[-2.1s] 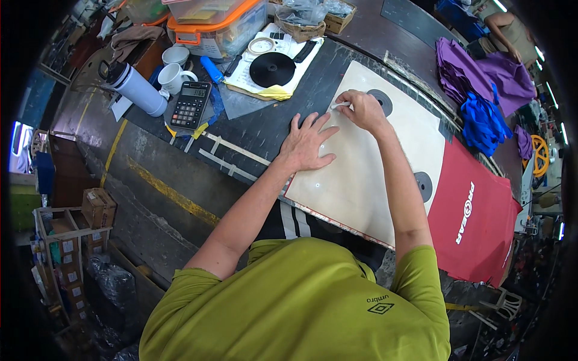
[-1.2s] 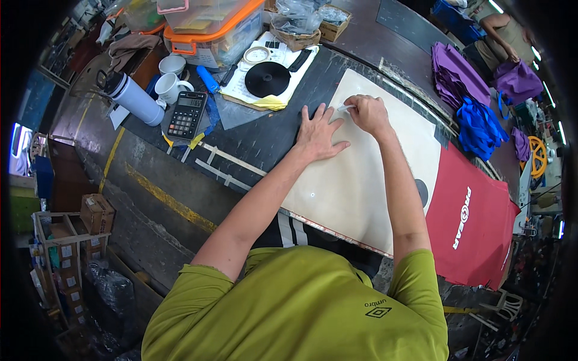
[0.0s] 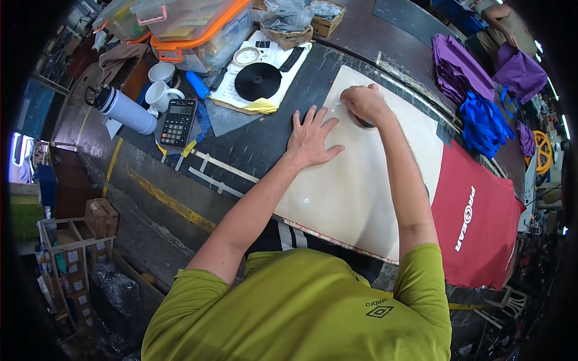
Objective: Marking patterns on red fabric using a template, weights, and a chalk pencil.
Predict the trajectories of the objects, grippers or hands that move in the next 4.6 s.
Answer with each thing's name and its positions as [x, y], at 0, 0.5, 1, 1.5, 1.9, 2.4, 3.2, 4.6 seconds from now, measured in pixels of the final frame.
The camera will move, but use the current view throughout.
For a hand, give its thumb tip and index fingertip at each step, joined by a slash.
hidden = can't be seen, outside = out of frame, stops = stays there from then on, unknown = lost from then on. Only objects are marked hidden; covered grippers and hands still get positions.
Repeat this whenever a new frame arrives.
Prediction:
white chalk pencil: [343, 102] [363, 85] [362, 86] [424, 108] [439, 137] [437, 138] [453, 216] [345, 189]
gray round weight: [363, 116] [363, 116] [363, 116] [363, 116] [363, 116] [363, 116] [375, 112] [257, 151]
left hand: [340, 148]/[335, 120] [344, 118]/[345, 104] [341, 97]/[346, 91] [372, 94]/[377, 89] [416, 149]/[422, 146] [415, 152]/[424, 146] [373, 126]/[372, 99] [336, 184]/[337, 181]
right hand: [347, 102]/[346, 102] [364, 87]/[362, 84] [363, 87]/[360, 84] [423, 109]/[421, 105] [440, 141]/[440, 135] [436, 138]/[435, 133] [450, 220]/[452, 213] [338, 195]/[348, 189]

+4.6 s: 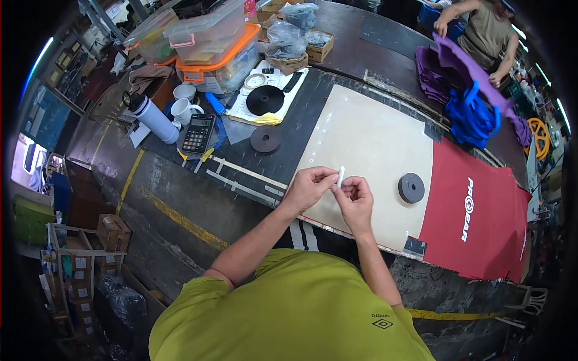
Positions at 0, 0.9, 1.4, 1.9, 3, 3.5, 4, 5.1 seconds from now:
white chalk pencil: [340, 177] [237, 123] stops
gray round weight: [412, 188] [409, 185] [305, 166] [266, 130] [262, 135] stops
beige pattern template: [366, 165] [366, 165] [366, 165] [366, 165] [370, 166] [390, 202] [360, 180] [192, 58]
left hand: [333, 177]/[335, 175] [239, 123]/[234, 115] [304, 163]/[306, 156] [264, 123]/[264, 125] [311, 156]/[298, 148] [317, 198]/[308, 202] [308, 144]/[316, 136] [143, 33]/[146, 28]
right hand: [336, 187]/[345, 181] [398, 189]/[421, 178] [305, 186]/[322, 148] [402, 210]/[422, 195] [430, 208]/[429, 204] [440, 252]/[437, 243] [417, 231]/[418, 221] [455, 262]/[455, 257]

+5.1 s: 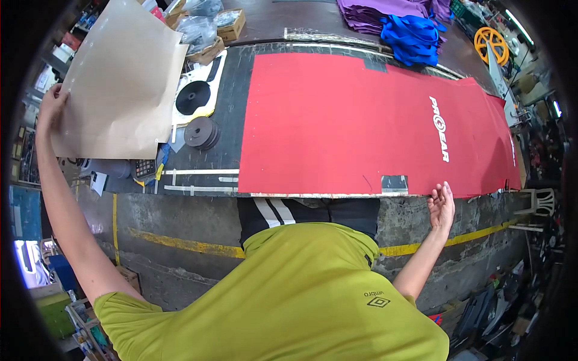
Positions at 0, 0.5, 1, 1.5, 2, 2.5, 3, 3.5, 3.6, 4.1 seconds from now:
red fabric panel with logo: [379, 126] [379, 126] [379, 126] [379, 126] [379, 126] [381, 124] [400, 126] [410, 38] [420, 41] [414, 15]
left hand: [65, 92]/[66, 86] [76, 81]/[68, 64] [270, 205]/[275, 172] [262, 175]/[247, 153] [262, 180]/[239, 153] [262, 164]/[238, 134] [283, 148]/[259, 126] [346, 91]/[310, 58] [335, 70]/[316, 50] [208, 58]/[202, 52]
right hand: [445, 186]/[444, 180] [436, 184]/[435, 180] [428, 186]/[442, 191] [387, 178]/[390, 172] [367, 211]/[373, 215] [324, 181]/[325, 164] [328, 119]/[313, 99] unknown

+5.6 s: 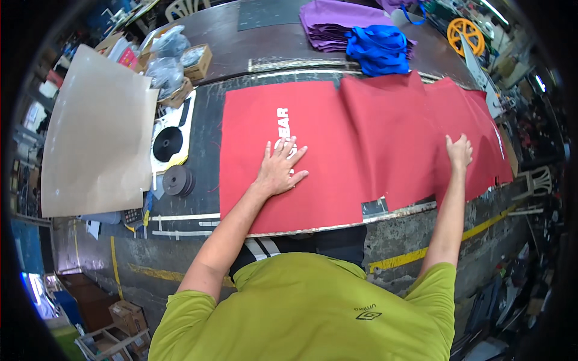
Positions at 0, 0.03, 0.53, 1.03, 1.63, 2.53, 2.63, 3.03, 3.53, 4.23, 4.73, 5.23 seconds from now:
beige pattern template: [98, 135] [98, 135] [98, 135] [98, 135] [98, 135] [98, 135] [98, 135] [98, 135] [103, 134] [271, 118] [308, 147] [304, 145]
red fabric panel with logo: [352, 149] [353, 150] [355, 146] [356, 144] [355, 146] [398, 142] stops
right hand: [449, 130]/[464, 129] [448, 140]/[463, 140] [443, 154]/[455, 155] [442, 155]/[454, 154] [444, 153]/[455, 153] [379, 157]/[391, 145] [356, 158]/[368, 145] [352, 174]/[362, 161] [344, 173]/[351, 158] [366, 136]/[344, 131] [382, 164]/[384, 155] [375, 157]/[377, 150]

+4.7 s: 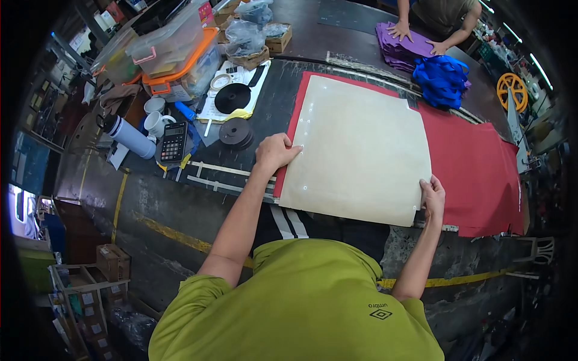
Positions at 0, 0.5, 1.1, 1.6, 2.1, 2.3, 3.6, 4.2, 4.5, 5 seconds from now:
left hand: [297, 148]/[286, 146] [293, 134]/[296, 117] [285, 138]/[292, 121] [281, 171]/[289, 152] [282, 174]/[290, 153] stops

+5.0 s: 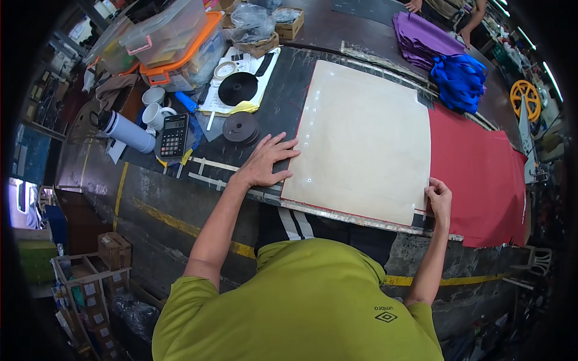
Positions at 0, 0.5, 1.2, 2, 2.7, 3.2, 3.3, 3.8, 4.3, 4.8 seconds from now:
right hand: [426, 187]/[428, 178] [425, 187]/[427, 179] [425, 187]/[427, 181] [405, 118]/[415, 106] unknown

